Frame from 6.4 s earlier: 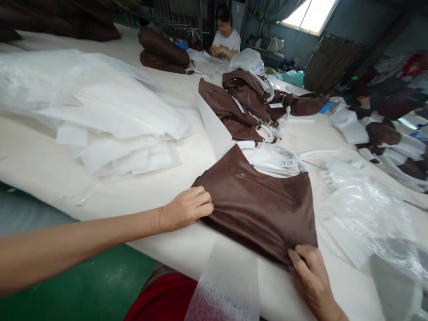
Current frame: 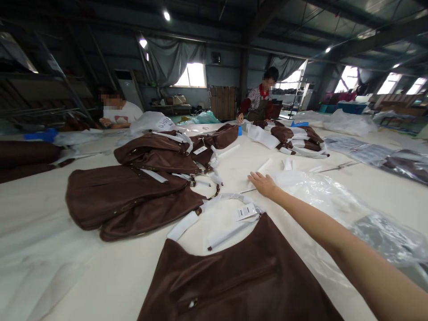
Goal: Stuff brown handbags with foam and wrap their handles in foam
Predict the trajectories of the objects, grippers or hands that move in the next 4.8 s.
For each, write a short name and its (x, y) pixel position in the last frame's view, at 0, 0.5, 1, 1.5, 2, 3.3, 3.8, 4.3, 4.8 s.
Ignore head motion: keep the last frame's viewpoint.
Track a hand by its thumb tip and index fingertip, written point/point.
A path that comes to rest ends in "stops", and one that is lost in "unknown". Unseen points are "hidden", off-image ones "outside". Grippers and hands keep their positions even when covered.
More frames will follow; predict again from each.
white foam tube: (262, 169) (264, 157) outside outside outside outside hidden hidden hidden
right hand: (247, 187)/(247, 177) (258, 163)/(262, 160) outside outside outside outside outside (267, 278)/(256, 265) (215, 200)/(218, 201)

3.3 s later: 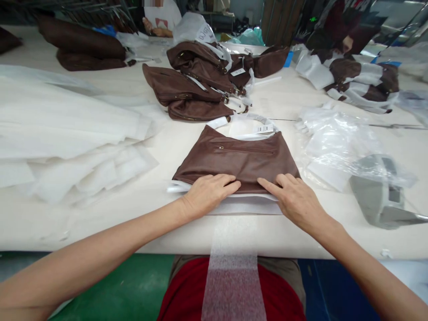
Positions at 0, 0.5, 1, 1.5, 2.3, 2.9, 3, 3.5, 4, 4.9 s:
brown leather handbag: (237, 162) (240, 169) (233, 177) (230, 170) (235, 175) (242, 171) (242, 170) (242, 172) (239, 172) (236, 169)
long thin white wrapping strip: (234, 263) (234, 263) (234, 263) (233, 117) (240, 163) (235, 262) (233, 267) (231, 252) (236, 181) (229, 176)
white foam sheet: (244, 204) (236, 209) (262, 213) stops
left hand: (227, 187)/(237, 184) (227, 191)/(236, 184) (234, 204)/(246, 175) (232, 192)/(244, 177) (227, 184)/(231, 167) (233, 185)/(242, 175) (233, 186)/(241, 175) (232, 185)/(240, 177) (224, 175)/(234, 177) (227, 169)/(225, 175)
right hand: (276, 193)/(259, 181) (273, 206)/(253, 201) (261, 146)/(256, 143) (239, 107)/(241, 111) (254, 177)/(238, 171) (271, 262)/(243, 251) (259, 258)/(237, 253) (256, 249)/(242, 247) (254, 170)/(257, 181) (217, 188)/(233, 158)

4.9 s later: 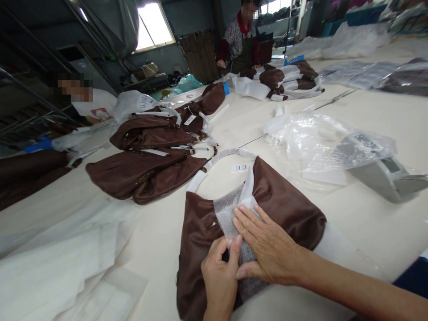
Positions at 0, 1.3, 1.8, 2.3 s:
long thin white wrapping strip: (239, 232) hidden hidden (247, 228)
piece of clear tape: hidden (419, 162) outside outside
right hand: (238, 281)/(234, 222) (419, 157)/(422, 169) outside outside

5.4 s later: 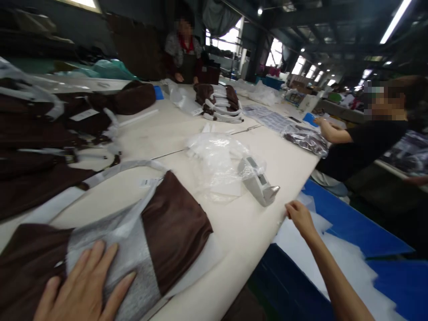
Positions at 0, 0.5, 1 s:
piece of clear tape: (286, 210) (113, 259) (84, 252)
right hand: (284, 201)/(291, 212) (113, 263)/(138, 263) (105, 255)/(107, 256)

